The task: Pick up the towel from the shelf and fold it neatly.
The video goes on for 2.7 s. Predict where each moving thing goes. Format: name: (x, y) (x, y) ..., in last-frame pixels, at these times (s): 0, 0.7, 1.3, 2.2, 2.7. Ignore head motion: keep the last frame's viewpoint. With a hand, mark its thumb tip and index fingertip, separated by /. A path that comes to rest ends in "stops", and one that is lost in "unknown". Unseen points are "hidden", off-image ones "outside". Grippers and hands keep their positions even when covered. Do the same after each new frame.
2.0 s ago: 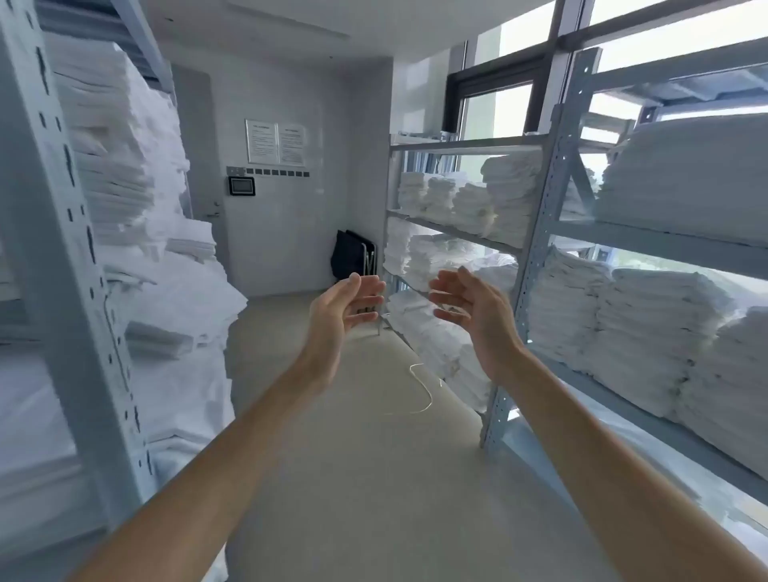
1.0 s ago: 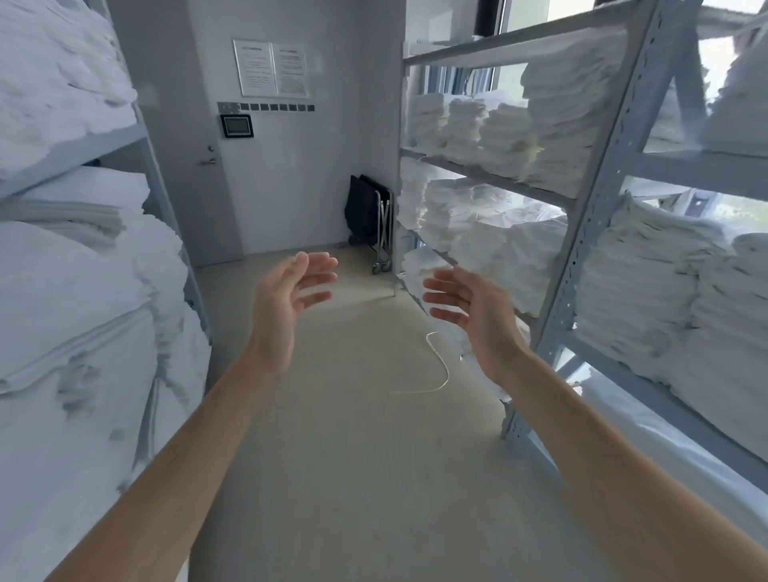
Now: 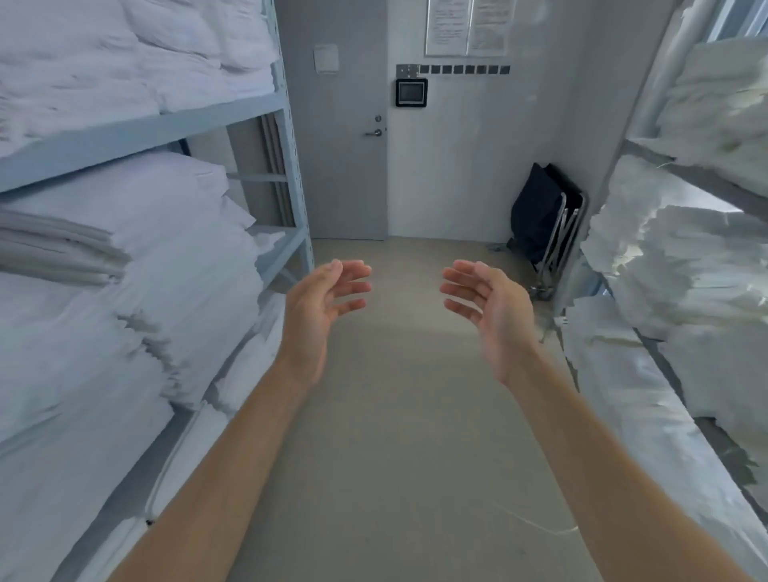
left hand: (334, 268)/(362, 271) (372, 191)/(384, 194) (315, 145)/(323, 149) (262, 203)/(262, 207) (262, 239)/(256, 245)
right hand: (476, 270)/(453, 267) (421, 189)/(412, 190) (350, 147)/(342, 149) (283, 188)/(279, 193) (280, 229)/(278, 231)

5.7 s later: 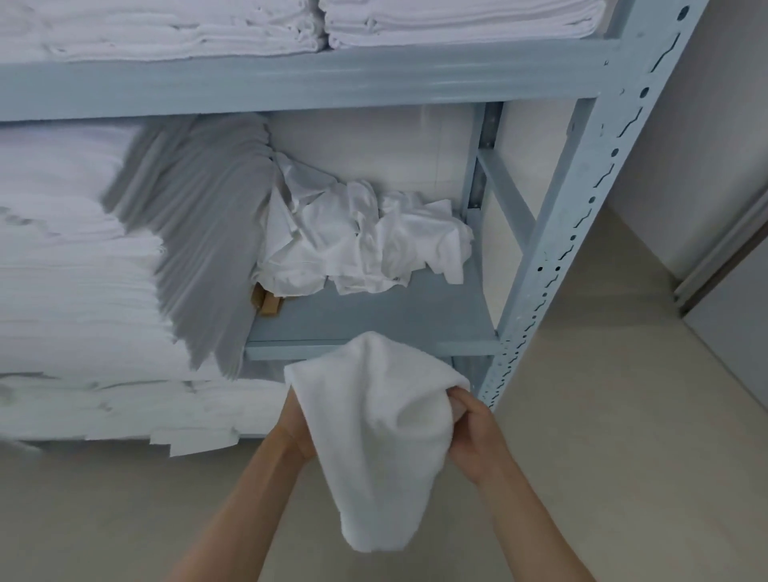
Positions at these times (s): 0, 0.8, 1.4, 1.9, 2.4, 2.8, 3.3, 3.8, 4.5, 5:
white towel: (379, 426) (324, 458) (344, 473) (364, 489) (388, 483) (397, 463) (407, 469) (420, 456) (430, 443) (433, 454)
left hand: (337, 380)/(342, 381) (190, 362)/(210, 363) (233, 377)/(262, 382) (262, 410)/(284, 403) (252, 377)/(249, 381) (269, 370)/(244, 377) (263, 372)/(261, 358) (267, 386)/(266, 353) (291, 355)/(280, 342) (310, 389)/(297, 371)
right hand: (438, 384)/(422, 380) (468, 379)/(460, 363) (453, 405)/(434, 397) (439, 435)/(420, 423) (529, 437)/(526, 429) (562, 409)/(564, 417) (589, 406)/(585, 395) (594, 387)/(586, 374) (588, 378)/(586, 376) (565, 406)/(576, 386)

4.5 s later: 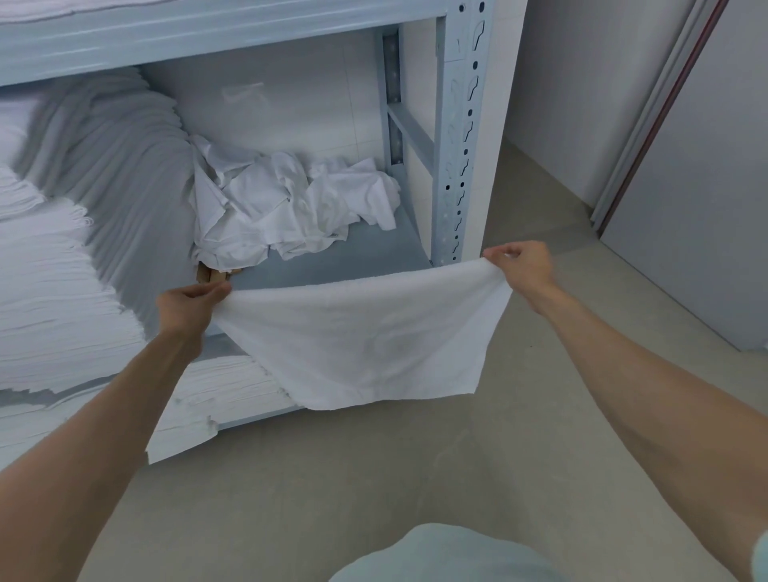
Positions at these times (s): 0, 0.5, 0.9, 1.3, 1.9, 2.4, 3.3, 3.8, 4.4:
white towel: (372, 336) (378, 347) (360, 318) (383, 364) (399, 367) (392, 344) (433, 347) (406, 348) (398, 290)
left hand: (233, 285)/(221, 277) (257, 314)/(244, 304) (225, 277)/(221, 284) (308, 318)/(302, 322) (380, 297)/(383, 314) (391, 276)/(398, 291) (363, 316)/(372, 313) (387, 287)/(407, 272) (385, 316)/(380, 305)
right hand: (484, 250)/(484, 252) (475, 282)/(482, 266) (483, 250)/(519, 252) (440, 298)/(452, 303) (407, 306)/(385, 311) (390, 289)/(407, 286) (470, 306)/(494, 300) (400, 310)/(403, 294) (358, 197)/(395, 207)

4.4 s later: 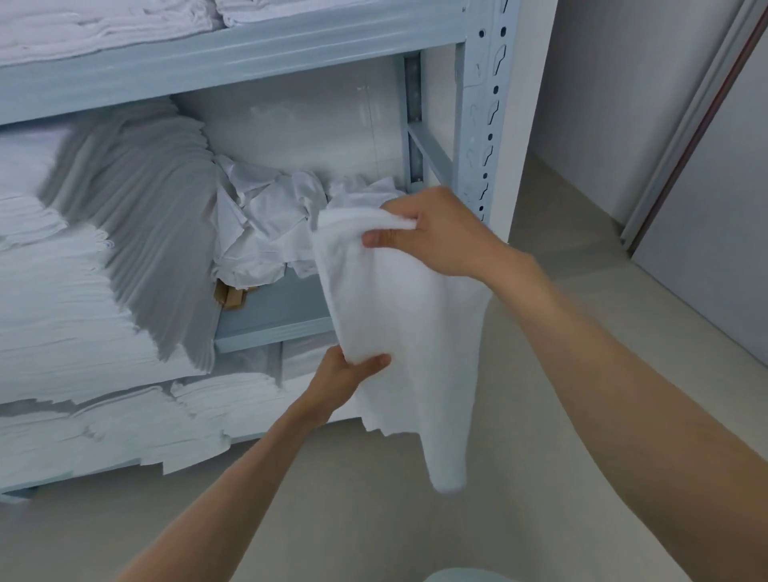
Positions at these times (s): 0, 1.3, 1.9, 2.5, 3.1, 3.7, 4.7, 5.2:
white towel: (406, 330) (438, 358) (439, 357) (428, 356) (391, 342) (418, 362) (402, 312) (378, 312)
left hand: (393, 354)/(388, 340) (393, 321)/(384, 327) (405, 355)/(399, 327) (388, 305)/(378, 300) (330, 251)/(345, 268) (364, 338)/(371, 335) (335, 299)/(344, 293) (298, 301)/(326, 299)
right hand: (364, 235)/(403, 246) (496, 310)/(513, 332) (479, 358)/(481, 315) (486, 302)/(495, 300) (490, 292)/(435, 303) (461, 313)/(442, 327) (471, 293)/(458, 300) (451, 280)/(425, 296)

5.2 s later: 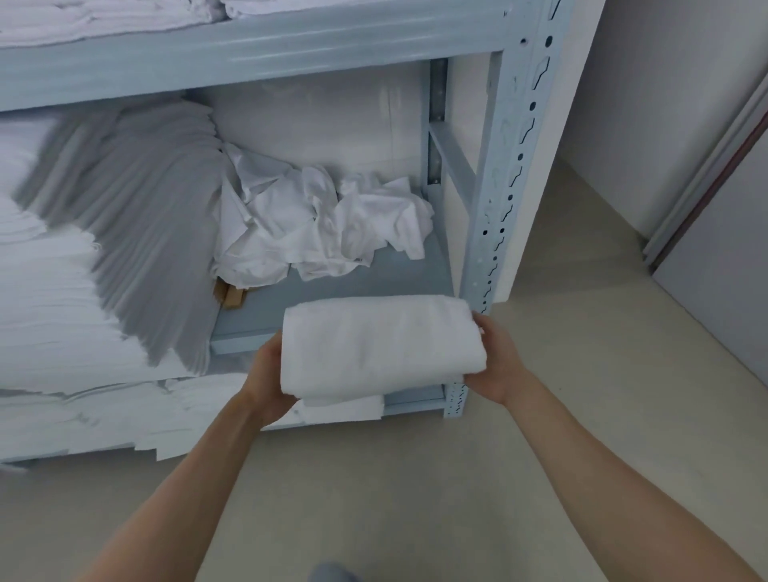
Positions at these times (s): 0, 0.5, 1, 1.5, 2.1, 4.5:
white towel: (382, 347) (347, 326) (340, 287) (384, 295) (383, 297) hidden
white towel: (386, 215) (386, 215) (386, 215) (386, 215) (386, 215) (376, 256)
left hand: (294, 329)/(325, 328) (304, 306)/(302, 302) (295, 270)/(293, 277) (349, 283)/(336, 269) (369, 280)/(367, 267) (316, 151)/(343, 166)
right hand: (465, 316)/(435, 330) (376, 310)/(384, 312) (374, 262)/(380, 257) (415, 274)/(425, 259) (394, 280)/(396, 268) (373, 189)/(364, 193)

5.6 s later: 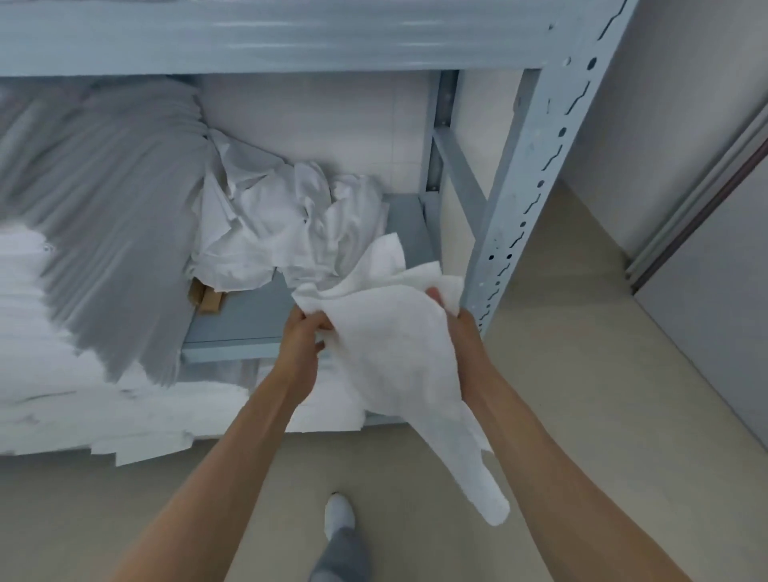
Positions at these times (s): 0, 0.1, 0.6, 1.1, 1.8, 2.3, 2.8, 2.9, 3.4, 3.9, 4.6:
white towel: (402, 348) (415, 370) (383, 445) (313, 489) (303, 491) (335, 485) (333, 480) (349, 480) (373, 480) (320, 516) (320, 412)
left hand: (330, 321)/(336, 303) (341, 329)/(336, 304) (379, 402)/(363, 380) (276, 439)/(254, 447) (245, 463)/(235, 444) (270, 386)/(275, 406) (226, 387)/(278, 418) (211, 418)/(267, 398) (199, 397)/(197, 385) (291, 391)/(298, 376) (298, 453)/(303, 448)
right hand: (421, 287)/(412, 299) (430, 313)/(417, 331) (394, 363)/(381, 371) (309, 406)/(302, 421) (320, 335)/(297, 326) (314, 432)/(308, 408) (393, 389)/(349, 397) (433, 367)/(378, 375) (587, 350)/(569, 416) (268, 411)/(277, 371) (313, 264)/(314, 269)

